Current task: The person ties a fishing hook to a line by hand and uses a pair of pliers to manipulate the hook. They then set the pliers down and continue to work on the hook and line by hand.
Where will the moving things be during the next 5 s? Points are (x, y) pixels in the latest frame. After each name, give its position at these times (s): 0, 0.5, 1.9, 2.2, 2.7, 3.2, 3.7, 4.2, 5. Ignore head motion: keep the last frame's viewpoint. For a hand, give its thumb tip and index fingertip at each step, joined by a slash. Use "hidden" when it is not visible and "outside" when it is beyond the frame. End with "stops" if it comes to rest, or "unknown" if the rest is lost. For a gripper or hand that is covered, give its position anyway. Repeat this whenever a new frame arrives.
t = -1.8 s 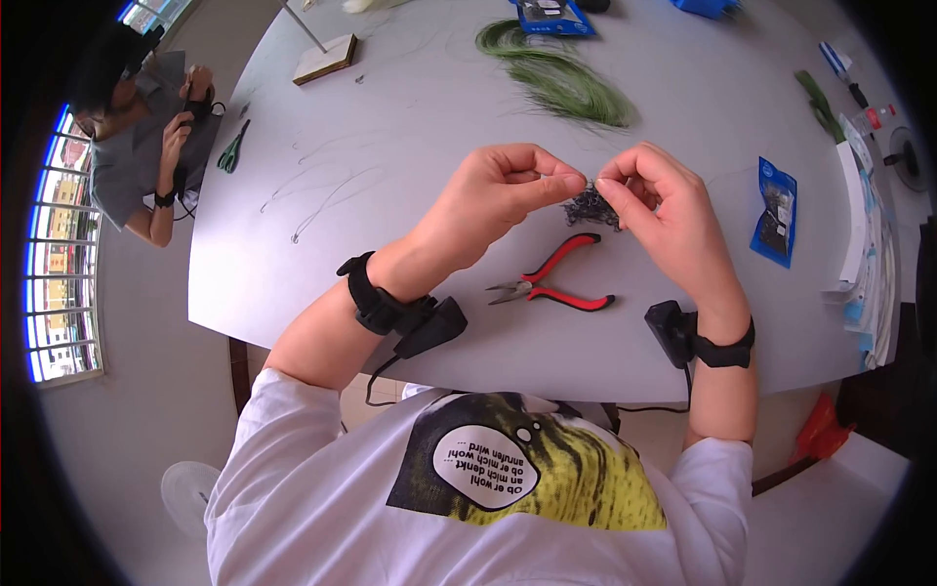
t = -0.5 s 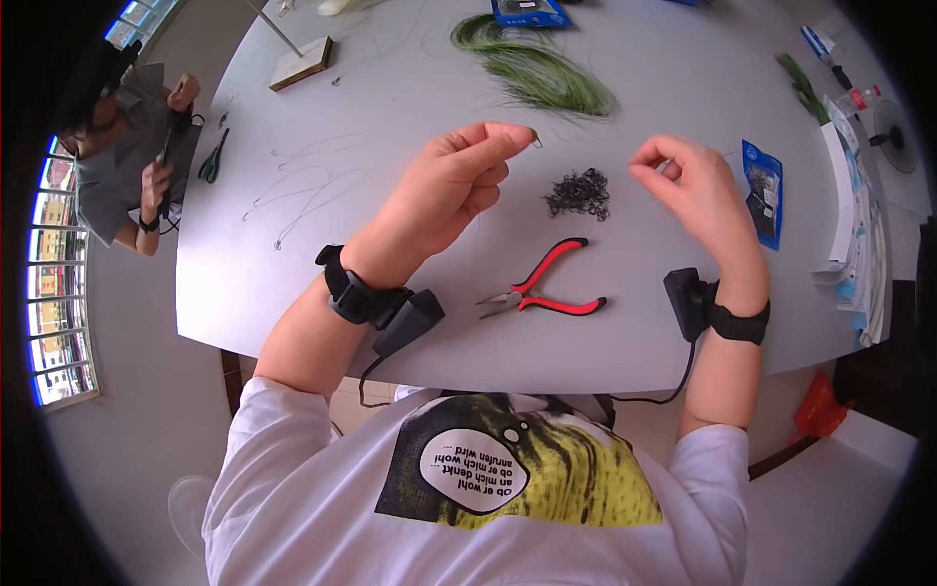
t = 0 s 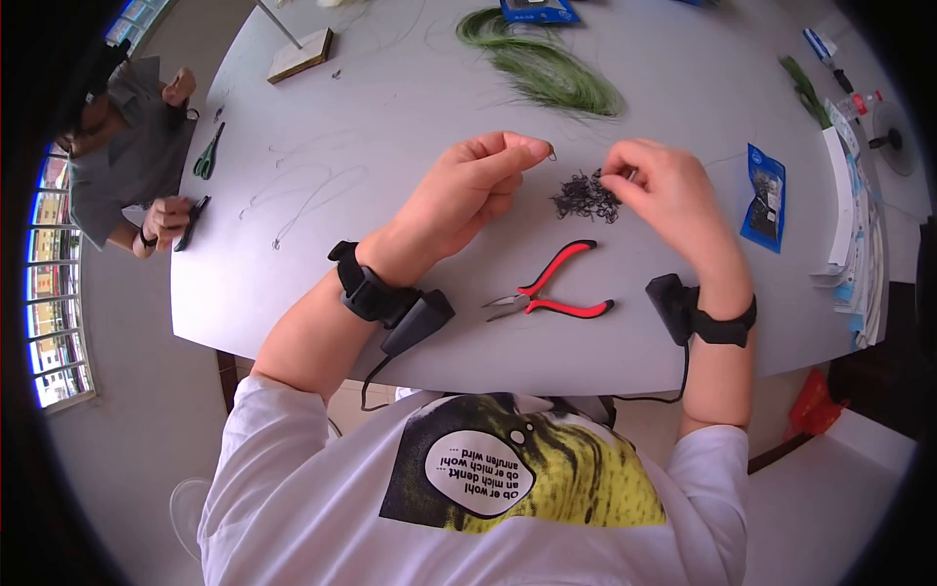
small fishing hook with thin line: (552, 154) (552, 155) (556, 160) (572, 175) (567, 165) (571, 176) (572, 168) stops
left hand: (534, 145)/(541, 157) (537, 146)/(540, 157) (543, 154)/(547, 165) (559, 168)/(559, 179) (550, 158)/(558, 175) (555, 169)/(556, 188) (553, 161)/(551, 172) (549, 155)/(552, 168) (552, 153)/(562, 170)
right hand: (616, 181)/(620, 174) (645, 176)/(643, 173) (641, 179)/(646, 177) (616, 164)/(613, 171) (577, 156)/(566, 166) (587, 176)/(589, 171) (585, 177)/(588, 182) (575, 174)/(580, 177) (575, 173)/(587, 178)

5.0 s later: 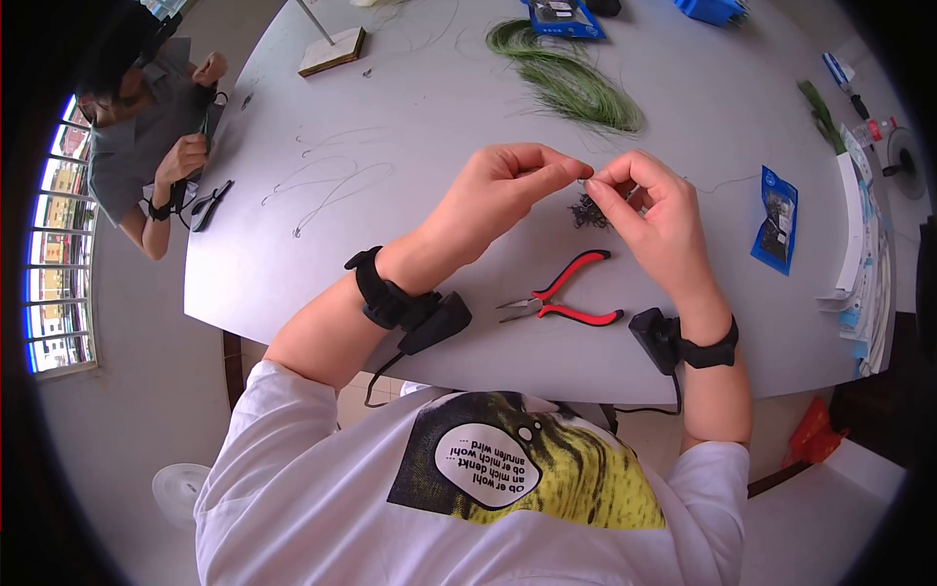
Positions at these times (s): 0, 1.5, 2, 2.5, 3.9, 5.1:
small fishing hook with thin line: (587, 179) (587, 180) (590, 180) (589, 181) (580, 157) (587, 167)
left hand: (574, 163)/(582, 181) (573, 169)/(579, 182) (577, 175)/(575, 185) (577, 177)/(573, 185) (561, 151)/(566, 159) (572, 163)/(570, 173)
right hand: (594, 184)/(605, 190) (591, 189)/(601, 176) (602, 186)/(608, 181) (602, 186)/(611, 176) (601, 222)/(606, 197) (572, 221)/(564, 185)

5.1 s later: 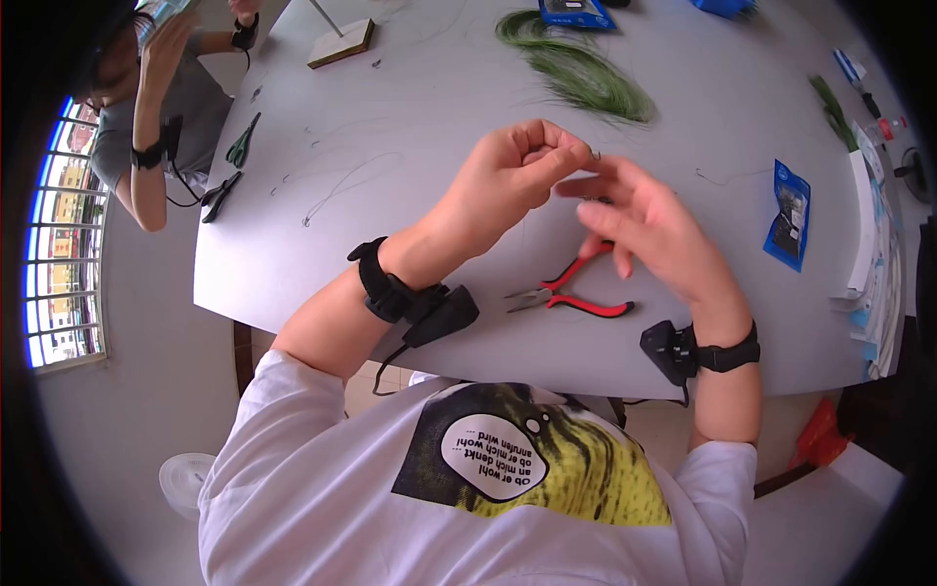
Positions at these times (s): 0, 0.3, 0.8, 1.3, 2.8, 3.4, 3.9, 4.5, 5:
small fishing hook with thin line: (597, 155) (577, 130) (577, 136) (594, 165) (611, 177) stops
left hand: (582, 151)/(580, 162) (560, 124)/(563, 137) (563, 130)/(559, 143) (583, 161)/(578, 171) (597, 183)/(588, 188) (595, 186)/(583, 194) (595, 179)/(587, 185) stops
right hand: (582, 209)/(575, 174) (586, 218)/(578, 233) (775, 136)/(768, 157) (682, 143)/(674, 124) (625, 179)/(628, 177) (625, 185)/(629, 182) (631, 173)/(633, 177) (627, 177)/(627, 178) (619, 179)/(626, 176)

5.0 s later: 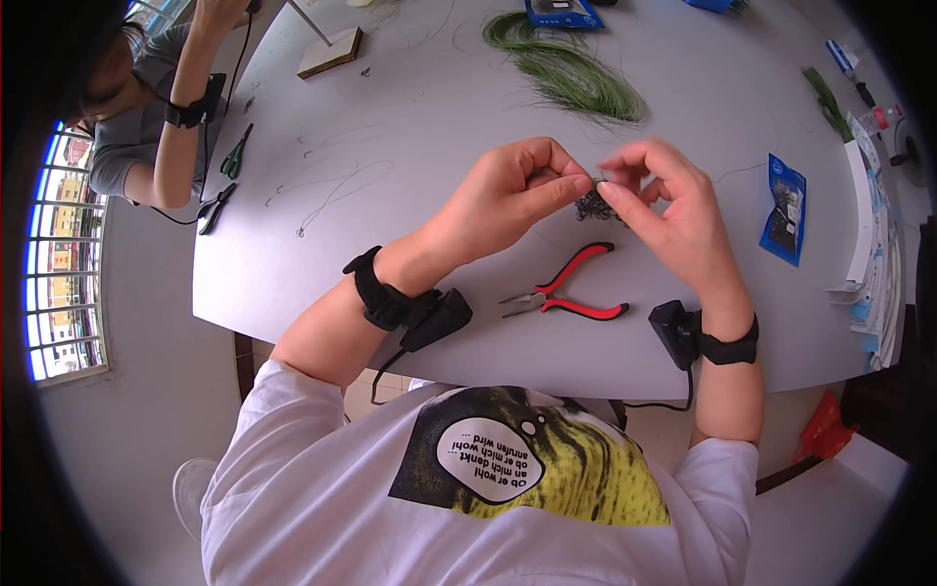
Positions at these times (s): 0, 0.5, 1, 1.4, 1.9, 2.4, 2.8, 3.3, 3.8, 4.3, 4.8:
small fishing hook with thin line: (596, 182) (591, 179) (592, 179) (582, 158) (583, 160) (593, 181) (591, 181) (588, 174) (580, 162) (575, 155) (585, 173)
left hand: (585, 182)/(578, 189) (584, 177)/(577, 187) (583, 178)/(574, 189) (569, 153)/(568, 165) (567, 156)/(566, 166) (582, 179)/(573, 189) (583, 181)/(574, 191) (577, 179)/(568, 183) (567, 159)/(556, 162) (558, 154)/(546, 154) (562, 173)/(552, 170)
right hand: (607, 181)/(614, 177) (597, 194)/(610, 190) (607, 184)/(616, 186) (568, 254)/(568, 232) (584, 236)/(593, 220) (610, 185)/(610, 180) (611, 182)/(616, 184) (599, 177)/(597, 183) (581, 178)/(573, 185) (587, 185)/(590, 189) (610, 175)/(615, 176)

